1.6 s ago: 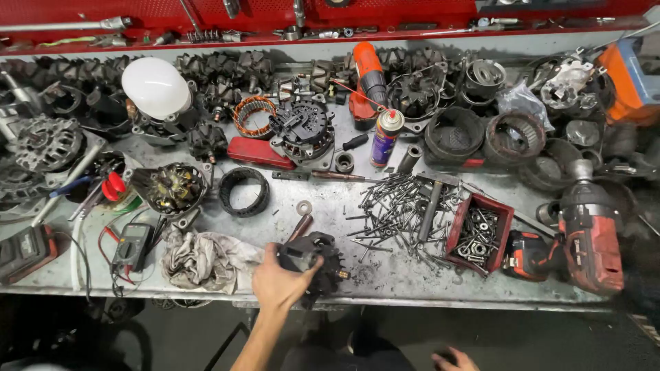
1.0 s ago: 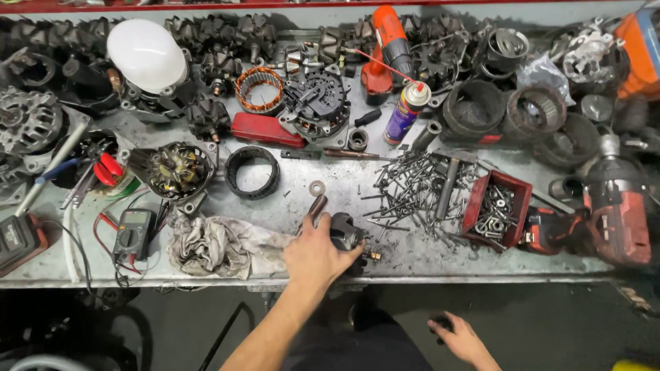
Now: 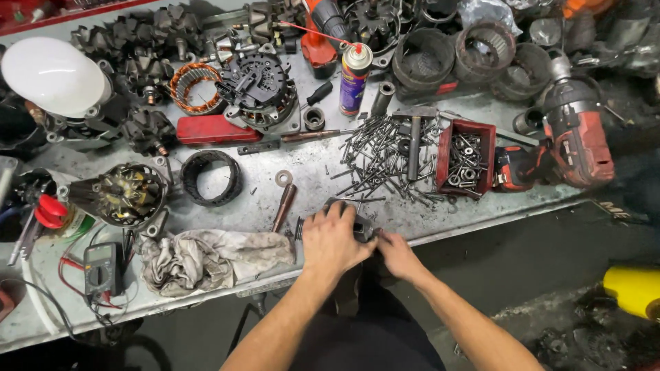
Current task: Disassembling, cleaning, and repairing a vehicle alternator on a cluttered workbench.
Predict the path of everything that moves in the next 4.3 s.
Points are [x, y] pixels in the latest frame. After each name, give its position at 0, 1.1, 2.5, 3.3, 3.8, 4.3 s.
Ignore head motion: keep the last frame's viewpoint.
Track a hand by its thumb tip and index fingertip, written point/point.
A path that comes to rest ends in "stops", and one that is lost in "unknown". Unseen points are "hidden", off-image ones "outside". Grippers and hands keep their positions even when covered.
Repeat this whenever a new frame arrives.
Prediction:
dark alternator housing with pulley: [340, 231] [335, 215] [305, 203] [299, 197] stops
dirty white rag: [208, 262] [208, 262] [208, 262] [177, 275] [226, 265] [284, 265]
left hand: [373, 240]/[351, 209] [331, 178]/[321, 180] [287, 160]/[275, 168] [133, 275]/[131, 269] [189, 260]/[200, 250] [269, 252]/[251, 216]
right hand: [374, 240]/[370, 243] [386, 223]/[387, 212] [423, 249]/[425, 244] [285, 294]/[291, 280] unknown

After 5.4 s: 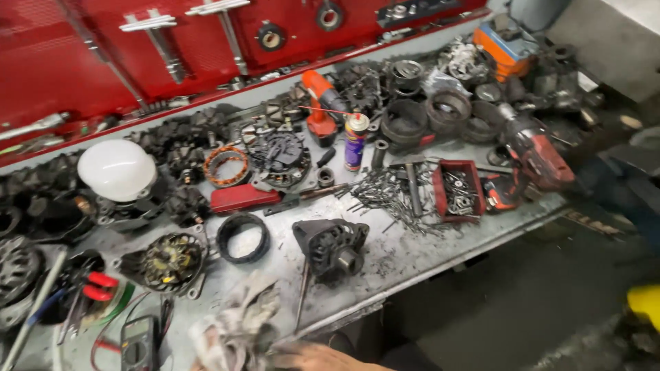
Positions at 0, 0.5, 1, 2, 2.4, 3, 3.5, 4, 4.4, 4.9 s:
dirty white rag: [235, 332] [229, 309] stops
red and black cordless impact wrench: [533, 153] [533, 153] [543, 135] [551, 177] [578, 232] [497, 294] [444, 257] [433, 248] [423, 242] [409, 231]
right hand: outside/[279, 361] [424, 308]/[418, 297] [506, 198]/[518, 192] [523, 212]/[518, 205] [562, 255]/[538, 257] [499, 344]/[500, 332] [446, 306]/[446, 293] [442, 300]/[440, 284] [439, 286]/[435, 277] [424, 273]/[427, 270]

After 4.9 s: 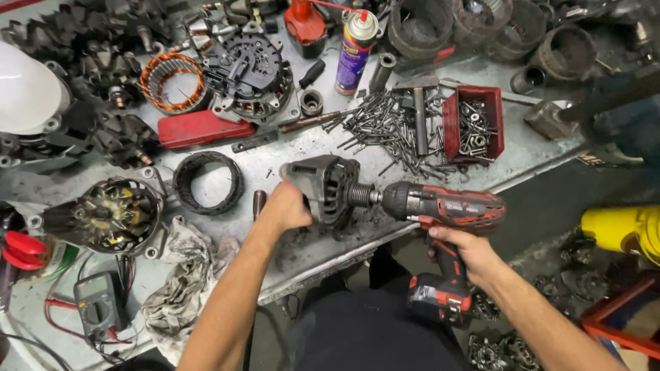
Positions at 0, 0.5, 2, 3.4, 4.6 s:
dark alternator housing with pulley: [326, 191] [327, 187] [322, 182] [326, 174] [323, 172]
red and black cordless impact wrench: [443, 211] [442, 207] [438, 184] [451, 179] [641, 184]
left hand: [306, 211]/[310, 193] [306, 207]/[300, 200] [311, 211]/[299, 201] [333, 208]/[314, 178] [317, 207]/[296, 188]
right hand: [429, 229]/[430, 223] [436, 221]/[432, 228] [435, 202]/[436, 213] [434, 201]/[441, 206] [521, 210]/[528, 206]

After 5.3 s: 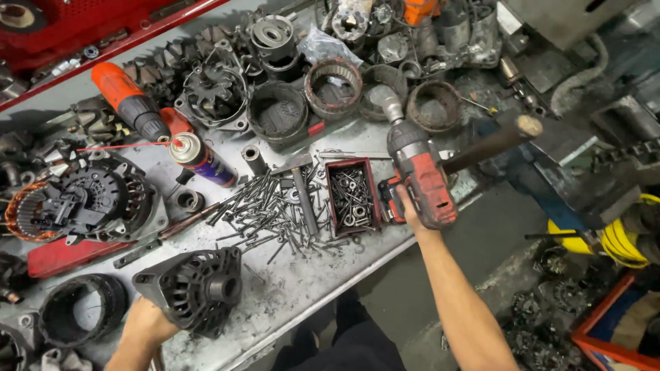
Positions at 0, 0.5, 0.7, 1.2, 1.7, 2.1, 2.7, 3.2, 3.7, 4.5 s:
dark alternator housing with pulley: [196, 289] [205, 289] [205, 287] [210, 278] [204, 285] [216, 278] [216, 279] [208, 288] stops
red and black cordless impact wrench: [421, 175] [428, 175] [424, 174] [410, 195] stops
purple spray can with red straw: [202, 160] [202, 160] [202, 160] [202, 160] [206, 167] [314, 156] [366, 354] [328, 351] [325, 349] [331, 357]
left hand: [199, 314]/[179, 303] [199, 311]/[184, 303] [200, 308]/[187, 301] [196, 311]/[184, 302] [189, 310]/[180, 305] [201, 307]/[193, 298] [210, 311]/[188, 299] [210, 315]/[186, 302] stops
right hand: [405, 186]/[412, 177] [409, 182]/[418, 171] [400, 187]/[419, 175] [396, 246]/[410, 241] [181, 180]/[196, 142] [334, 139]/[335, 110] [330, 342]/[348, 286] [291, 342]/[303, 295] [288, 338]/[300, 290] [290, 343]/[302, 294]

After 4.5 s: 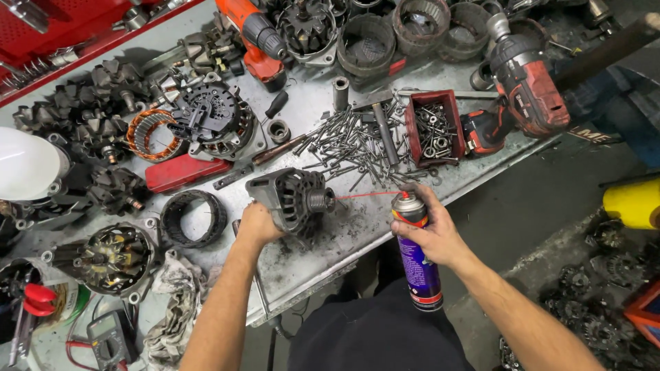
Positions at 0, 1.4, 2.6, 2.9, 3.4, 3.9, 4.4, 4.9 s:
dark alternator housing with pulley: [291, 201] [294, 199] [287, 229] [276, 232] [274, 231] [282, 230] stops
purple spray can with red straw: [418, 253] [455, 257] [448, 261] [447, 264] [439, 261] [379, 268] [374, 265] [373, 181]
left hand: [294, 224]/[274, 213] [286, 196]/[259, 170] [272, 259]/[256, 246] [255, 257]/[236, 239] [250, 264]/[235, 247] [262, 259]/[239, 243] stops
right hand: [387, 231]/[397, 192] [432, 231]/[448, 191] [423, 247]/[435, 212] [423, 248]/[434, 211] [420, 248]/[426, 200] [333, 273]/[319, 219] [324, 269]/[309, 219] [341, 174]/[358, 101]

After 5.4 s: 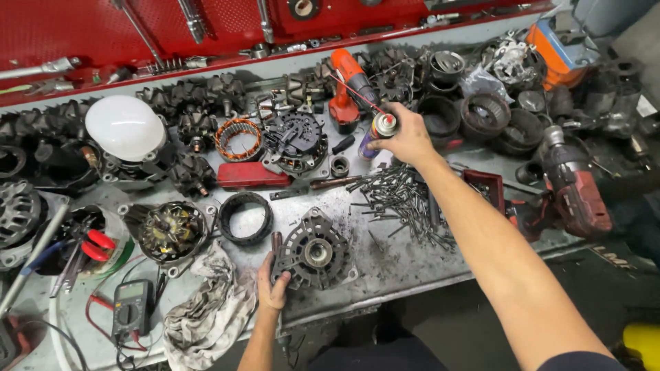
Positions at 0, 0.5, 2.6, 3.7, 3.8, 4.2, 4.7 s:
left hand: [287, 277]/[276, 252] [290, 281]/[283, 257] [296, 276]/[289, 246] [286, 279]/[279, 251] [287, 281]/[281, 256] stops

